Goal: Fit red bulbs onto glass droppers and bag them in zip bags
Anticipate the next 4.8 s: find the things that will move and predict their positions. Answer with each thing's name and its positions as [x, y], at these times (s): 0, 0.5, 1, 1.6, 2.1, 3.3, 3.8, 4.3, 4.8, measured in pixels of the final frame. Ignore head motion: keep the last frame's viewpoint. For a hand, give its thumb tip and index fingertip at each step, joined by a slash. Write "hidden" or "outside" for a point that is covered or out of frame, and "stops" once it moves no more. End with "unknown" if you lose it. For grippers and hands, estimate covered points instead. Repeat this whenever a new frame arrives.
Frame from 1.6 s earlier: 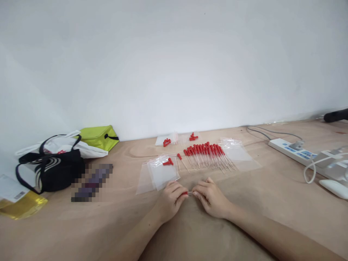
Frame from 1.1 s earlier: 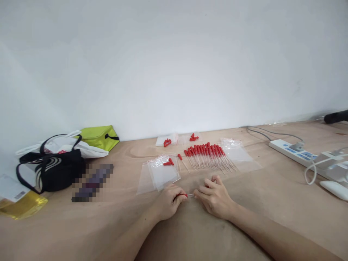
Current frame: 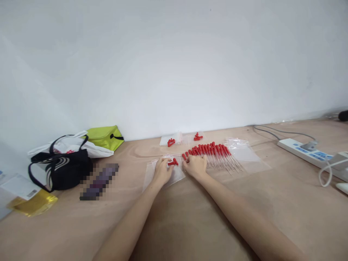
red rubber bulb: [171, 163] [173, 158] [187, 184] [188, 184] [190, 192] [190, 191] [198, 155] hidden hidden
glass dropper tube: hidden hidden [205, 174] [198, 184] [198, 190] [197, 191] [203, 159] hidden hidden
left hand: [172, 166]/[173, 163] [175, 160]/[175, 160] [189, 186]/[189, 185] [190, 185]/[190, 185] [192, 191]/[194, 193] [190, 192]/[195, 190] [190, 191]/[193, 191] [189, 192]/[192, 191] [187, 190]/[190, 191]
right hand: [185, 160]/[188, 163] [187, 159]/[189, 162] [216, 180]/[208, 177] [206, 188]/[204, 191] [206, 189]/[202, 193] [202, 192]/[201, 194] [201, 158]/[198, 160] [188, 160]/[190, 162] [185, 161]/[184, 165]

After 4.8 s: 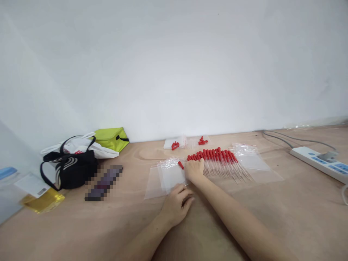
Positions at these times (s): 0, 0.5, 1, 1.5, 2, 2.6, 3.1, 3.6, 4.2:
red rubber bulb: [181, 165] [181, 162] [188, 179] [189, 187] [190, 189] [192, 199] [192, 200] [202, 169] hidden
glass dropper tube: hidden [214, 176] [209, 179] [202, 186] [200, 189] [202, 196] [201, 198] [209, 176] hidden
left hand: [190, 197]/[194, 198] [183, 161]/[180, 159] [190, 176]/[189, 175] [194, 190]/[192, 187] [195, 191]/[197, 190] [198, 199]/[200, 201] [198, 200]/[201, 201] [186, 190]/[187, 179] [185, 190]/[187, 187]
right hand: [189, 166]/[188, 170] [212, 177]/[214, 181] [212, 183]/[207, 182] [209, 190]/[204, 190] [206, 193]/[202, 194] [207, 193]/[204, 197] [204, 195]/[202, 201] [209, 178]/[206, 175] [200, 164]/[201, 167]

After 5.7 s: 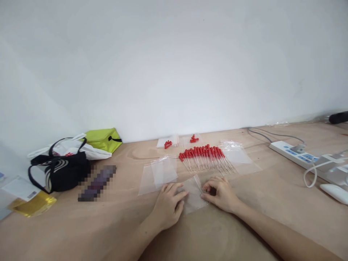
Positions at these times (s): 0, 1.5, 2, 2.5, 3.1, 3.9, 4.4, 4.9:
left hand: [184, 202]/[190, 194] [185, 201]/[186, 188] [184, 200]/[186, 185] [184, 201]/[192, 189] [188, 206]/[191, 188] [179, 199]/[184, 186] [180, 197]/[185, 188] [179, 198]/[186, 189]
right hand: [202, 195]/[205, 193] [203, 194]/[201, 191] [203, 211]/[196, 185] [204, 214]/[196, 194] [200, 215]/[192, 203] [207, 214]/[200, 205] [203, 167]/[203, 167] [196, 155]/[196, 148]

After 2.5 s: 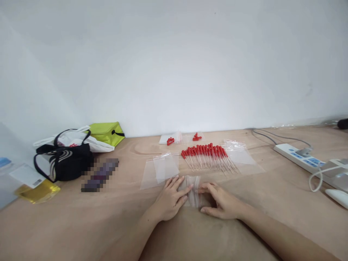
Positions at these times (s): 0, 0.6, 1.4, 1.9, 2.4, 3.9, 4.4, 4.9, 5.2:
clear zip bag: [190, 191] [190, 190] [190, 188] [192, 189] [192, 190] [195, 188] stops
glass dropper with red bulb: hidden hidden hidden hidden [197, 149] [201, 187] [200, 190] stops
glass dropper with red bulb: hidden hidden hidden hidden hidden hidden hidden [217, 147] [227, 169]
left hand: [186, 197]/[193, 186] [190, 202]/[193, 186] [180, 195]/[185, 182] [181, 193]/[187, 185] [181, 194]/[187, 186] [185, 200]/[189, 186] [181, 197]/[186, 190] [180, 202]/[186, 193] [183, 200]/[188, 190]
right hand: [205, 211]/[198, 191] [201, 212]/[194, 200] [208, 211]/[201, 202] [206, 166]/[206, 165] [199, 153]/[199, 146] [206, 188]/[206, 186] [215, 152]/[216, 152] [215, 142]/[216, 145] [233, 159]/[235, 159]

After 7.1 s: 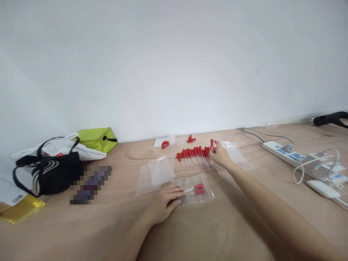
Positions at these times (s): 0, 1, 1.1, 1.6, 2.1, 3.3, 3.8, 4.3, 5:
glass dropper with red bulb: hidden [203, 179] [196, 184] [193, 182] stops
glass dropper with red bulb: hidden hidden hidden hidden [218, 161] [194, 186] stops
glass dropper with red bulb: hidden hidden hidden hidden hidden hidden [201, 148] [222, 172] [210, 181]
left hand: [180, 202]/[187, 195] [179, 201]/[183, 186] [179, 201]/[183, 186] [179, 202]/[186, 193] [179, 201]/[185, 191] [178, 201]/[186, 195] [179, 201]/[185, 194] [179, 201]/[186, 192] [179, 201]/[185, 188]

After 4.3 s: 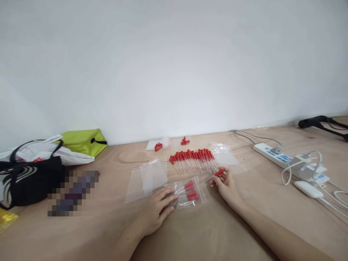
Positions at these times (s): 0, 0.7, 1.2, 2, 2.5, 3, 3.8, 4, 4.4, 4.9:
clear zip bag: [185, 194] [185, 194] [185, 195] [188, 201] [173, 184] [157, 172] stops
clear zip bag: [154, 175] [154, 175] [154, 175] [154, 175] [130, 181] [130, 178] [191, 199] stops
glass dropper with red bulb: [215, 175] [203, 185] [188, 195] hidden hidden hidden hidden hidden hidden hidden
left hand: [171, 208]/[179, 198] [171, 208]/[178, 193] [172, 209]/[177, 192] [166, 195]/[170, 186] [142, 191]/[143, 191] [132, 185]/[133, 180] [173, 209]/[183, 208] [176, 214]/[184, 206] [176, 217]/[183, 205] [177, 218]/[184, 205]
right hand: [213, 175]/[219, 170] [207, 184]/[204, 179] [200, 191]/[195, 194] [199, 200]/[200, 198] [182, 178]/[184, 179] [163, 196]/[166, 195] [202, 192]/[209, 202] [205, 171]/[207, 175] [203, 157]/[204, 158] [205, 153]/[206, 157]

